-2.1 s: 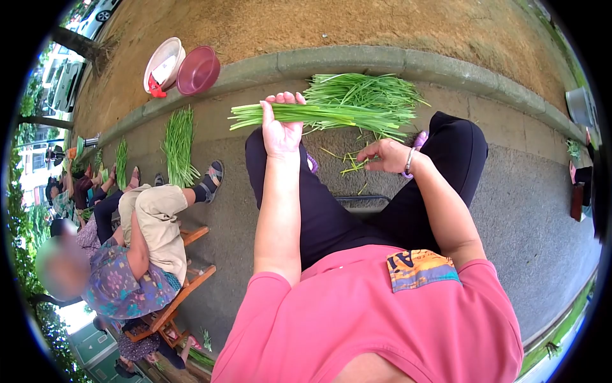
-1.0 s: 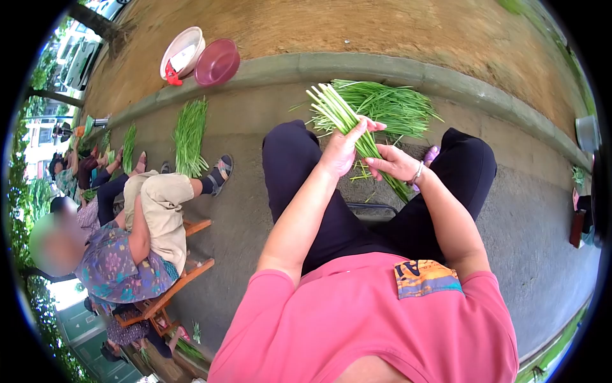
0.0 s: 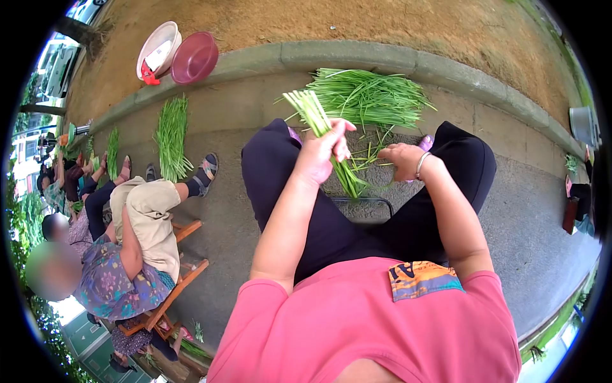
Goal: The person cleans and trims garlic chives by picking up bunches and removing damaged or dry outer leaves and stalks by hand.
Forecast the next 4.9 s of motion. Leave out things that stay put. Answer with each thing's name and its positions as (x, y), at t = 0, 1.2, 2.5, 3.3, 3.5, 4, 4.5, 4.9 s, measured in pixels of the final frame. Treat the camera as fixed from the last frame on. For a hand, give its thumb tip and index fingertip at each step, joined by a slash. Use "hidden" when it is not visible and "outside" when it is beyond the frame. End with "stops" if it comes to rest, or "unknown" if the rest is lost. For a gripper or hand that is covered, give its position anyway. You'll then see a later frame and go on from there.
small bunch of garlic chives: (330, 146) (346, 141) (333, 135) (335, 126) (330, 128) (342, 120) (338, 141) (344, 151)
thick bunch of garlic chives: hidden (352, 100) (348, 100) (363, 55) (372, 36) (382, 112) (386, 151) (387, 159)
left hand: (342, 122)/(350, 129) (366, 135)/(374, 140) (349, 126)/(359, 131) (352, 116)/(361, 121) (342, 114)/(351, 115) (370, 118)/(362, 102) (360, 132)/(362, 123) (368, 139)/(368, 127)
right hand: (396, 175)/(381, 156) (354, 102)/(349, 98) (343, 106)/(340, 97) (352, 49)/(353, 51) (362, 25)/(360, 29) (364, 94)/(365, 99) (372, 143)/(369, 144) (371, 158)/(372, 153)

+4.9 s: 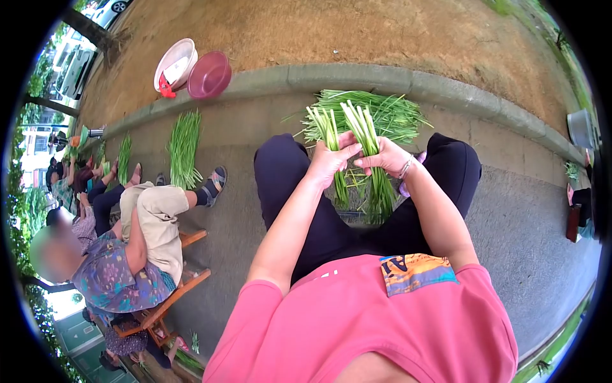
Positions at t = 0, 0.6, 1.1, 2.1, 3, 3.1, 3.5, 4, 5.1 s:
small bunch of garlic chives: (335, 155) (341, 162) (348, 169) (341, 145) (332, 148) (323, 140) (326, 142) (338, 133) (330, 140)
thick bunch of garlic chives: (373, 161) (373, 160) (369, 166) (359, 145) (342, 154) (330, 145) (330, 149) (332, 150) (339, 145)
left hand: (356, 144)/(357, 134) (352, 144)/(356, 136) (364, 163)/(372, 152) (361, 156)/(358, 131) (342, 141)/(340, 124) (335, 138)/(337, 123) (345, 142)/(341, 133) (355, 152)/(345, 129) (308, 128)/(316, 136)
right hand: (358, 160)/(360, 156) (355, 160)/(354, 150) (357, 176)/(351, 170) (347, 137)/(349, 132) (312, 297)/(290, 291) (319, 170)/(325, 158) (318, 141)/(333, 125) (333, 122)/(341, 118) (419, 106)/(414, 107)

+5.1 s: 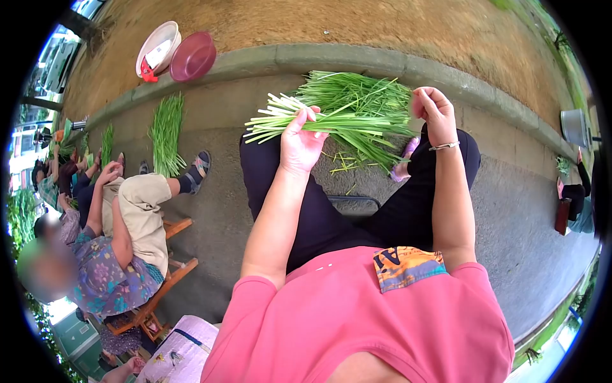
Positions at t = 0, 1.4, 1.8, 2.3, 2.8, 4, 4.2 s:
small bunch of garlic chives: (325, 124) (325, 114) (326, 105) (322, 105) (316, 124) (338, 138) (350, 149)
thick bunch of garlic chives: (335, 129) (333, 121) (329, 113) (326, 112) (326, 126) (336, 135) (336, 136)
left hand: (301, 111)/(309, 119) (291, 105)/(298, 115) (277, 104)/(284, 114) (269, 104)/(278, 113) (309, 109)/(314, 116) (349, 123)/(354, 118) (359, 135)/(355, 113)
right hand: (421, 92)/(415, 93) (377, 116)/(375, 122) (376, 146)/(372, 147) (362, 177)/(358, 173) (359, 151)/(359, 133) (340, 154)/(342, 131) (341, 155)/(340, 141)

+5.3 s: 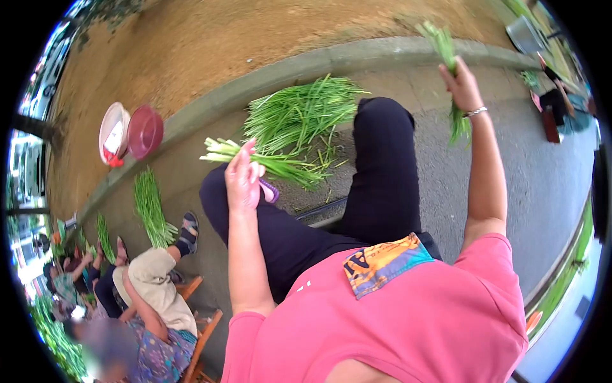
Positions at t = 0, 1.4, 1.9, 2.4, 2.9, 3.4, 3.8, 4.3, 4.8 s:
small bunch of garlic chives: (453, 81) (431, 152) (434, 178) hidden hidden hidden hidden hidden hidden
thick bunch of garlic chives: (268, 164) (291, 162) (285, 168) (299, 166) (289, 180) (284, 174) (294, 173) (288, 179) (290, 181)
single garlic chive stalk: hidden hidden hidden hidden (285, 160) (280, 157) (302, 151) (320, 132) (312, 137)
left hand: (241, 154)/(251, 142) (249, 153)/(268, 145) (259, 162)/(278, 152) (252, 179)/(257, 158) (280, 162)/(295, 156) (270, 156)/(278, 152) (298, 158)/(301, 157) (294, 166)/(298, 166) (307, 170)/(305, 167)
right hand: (439, 69)/(447, 72) (427, 137)/(438, 131) (395, 89)/(398, 76) (293, 187)/(291, 180) (292, 184)/(283, 163) (297, 156)/(298, 156) (296, 142)/(294, 149) (323, 108)/(319, 116) (310, 120)/(315, 129)

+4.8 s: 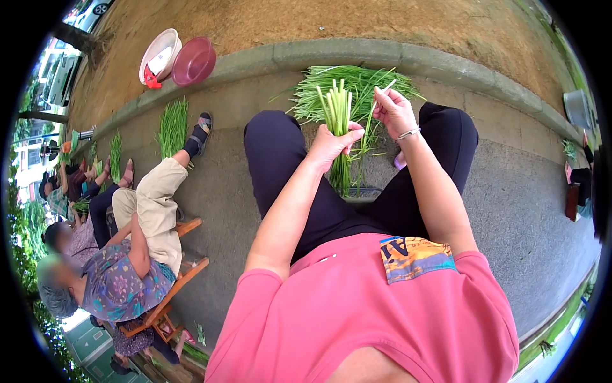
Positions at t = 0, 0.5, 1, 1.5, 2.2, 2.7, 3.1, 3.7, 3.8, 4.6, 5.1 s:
thick bunch of garlic chives: (340, 138) (343, 137) (338, 135) (332, 130) (327, 129) (336, 134) (332, 136) (336, 137) stops
single garlic chive stalk: (374, 105) (374, 104) (374, 104) (374, 102) (368, 107) (367, 111) (390, 98) (363, 112) (360, 113) (371, 107) (376, 105)
left hand: (361, 133)/(359, 130) (361, 136)/(361, 135) (354, 133)/(354, 135) (347, 124)/(348, 126) (341, 120)/(342, 121) (351, 129)/(354, 129) (349, 132)/(353, 133) (353, 131)/(355, 130) (354, 132)/(356, 131) (346, 124)/(353, 126) (352, 129)/(357, 129)
right hand: (378, 90)/(379, 99) (378, 89)/(374, 97) (377, 91)/(371, 99) (379, 88)/(373, 97) (372, 93)/(368, 103) (371, 95)/(368, 105) (394, 84)/(388, 92) (357, 108)/(355, 113) (351, 112)/(352, 118) (360, 103)/(355, 105) (365, 99)/(360, 100)

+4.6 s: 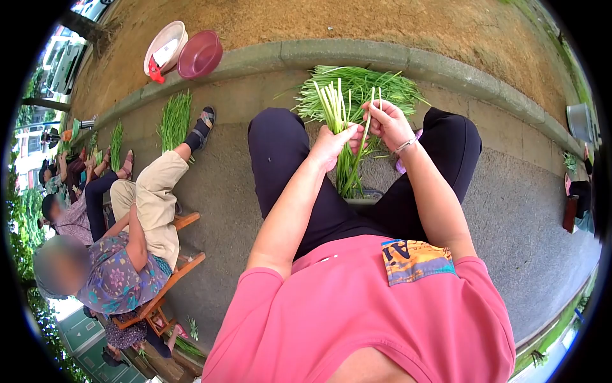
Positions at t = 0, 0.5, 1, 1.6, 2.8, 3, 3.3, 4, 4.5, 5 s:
single garlic chive stalk: (381, 110) (386, 108) (375, 115) (369, 121) (386, 108) (377, 112) (372, 116) (375, 117) (374, 118) (383, 112)
right hand: (371, 106)/(365, 107) (376, 102)/(371, 102) (363, 114)/(364, 117) (361, 122)/(366, 125) (376, 108)/(385, 114) (368, 116)/(371, 117) (359, 122)/(357, 121) (362, 122)/(360, 122) (363, 122)/(361, 121) (371, 113)/(371, 115)

